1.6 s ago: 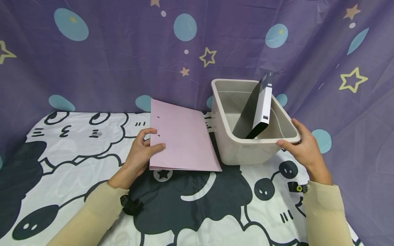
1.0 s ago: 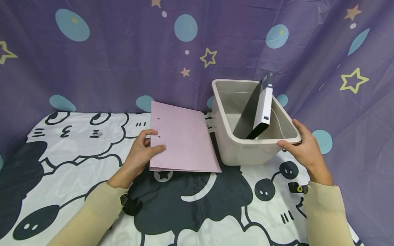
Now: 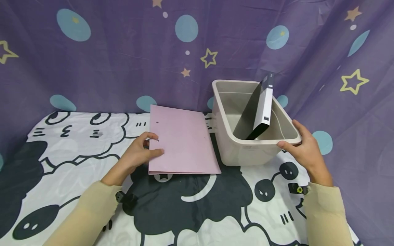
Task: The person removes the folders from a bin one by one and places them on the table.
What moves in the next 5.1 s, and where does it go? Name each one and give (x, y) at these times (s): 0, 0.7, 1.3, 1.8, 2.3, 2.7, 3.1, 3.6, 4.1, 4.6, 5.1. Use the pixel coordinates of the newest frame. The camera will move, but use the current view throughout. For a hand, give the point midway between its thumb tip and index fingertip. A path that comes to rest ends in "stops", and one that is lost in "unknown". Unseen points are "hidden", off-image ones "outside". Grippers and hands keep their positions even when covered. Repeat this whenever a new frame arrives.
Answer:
left hand: (156, 144) (155, 148) (154, 150) (153, 151) (153, 151) (152, 152) (152, 152) (151, 153) (150, 152) (150, 149) (154, 148)

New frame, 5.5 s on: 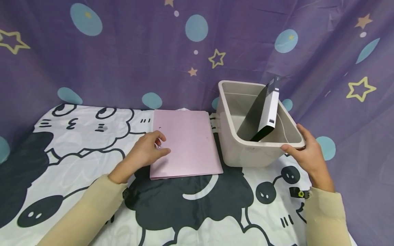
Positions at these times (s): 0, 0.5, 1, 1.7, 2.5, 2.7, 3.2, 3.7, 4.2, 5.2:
left hand: (162, 146) (175, 148) (187, 149) (201, 149) (216, 147) (223, 145) (238, 142) (250, 137) (261, 131) (266, 128)

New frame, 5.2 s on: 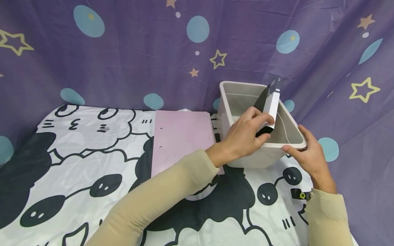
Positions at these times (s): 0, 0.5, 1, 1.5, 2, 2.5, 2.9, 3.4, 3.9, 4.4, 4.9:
black folder with white spine label: (262, 110) (258, 110) (253, 108) (250, 105) (252, 104) (251, 104) (250, 104) (250, 106) (250, 107) (249, 106) (246, 105)
left hand: (267, 129) (258, 125) (246, 119) (243, 116) (251, 116) (247, 112) (248, 111) (253, 109) (252, 109) (250, 109) (247, 107)

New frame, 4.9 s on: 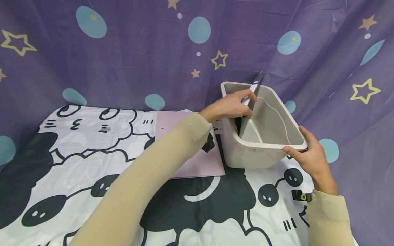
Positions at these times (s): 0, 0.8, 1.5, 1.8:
left hand: (248, 108) (236, 102) (233, 100) unknown

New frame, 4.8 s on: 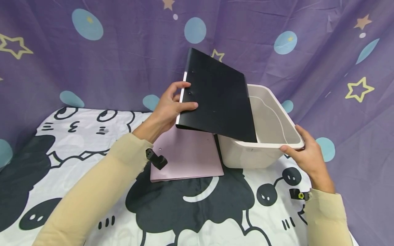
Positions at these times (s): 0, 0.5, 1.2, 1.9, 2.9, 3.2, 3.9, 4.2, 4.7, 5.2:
black folder with white spine label: (217, 96) (209, 98) (195, 97) (183, 104) (164, 118) (160, 122) (145, 125) (139, 127) (128, 132) (120, 134)
left hand: (189, 96) (178, 100) (161, 98) (147, 105) (128, 121) (124, 126) (110, 132) (102, 134) (90, 138) (80, 139)

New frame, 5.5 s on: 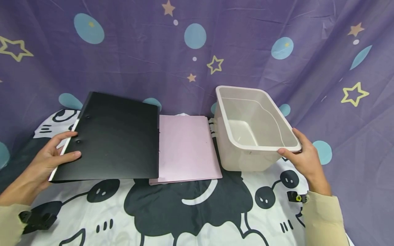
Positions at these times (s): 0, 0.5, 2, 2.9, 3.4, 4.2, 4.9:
black folder with white spine label: (114, 139) (107, 140) (106, 145) (107, 147) (107, 148) stops
left hand: (74, 143) (66, 144) (66, 148) (72, 150) (70, 154) (65, 158) (66, 160)

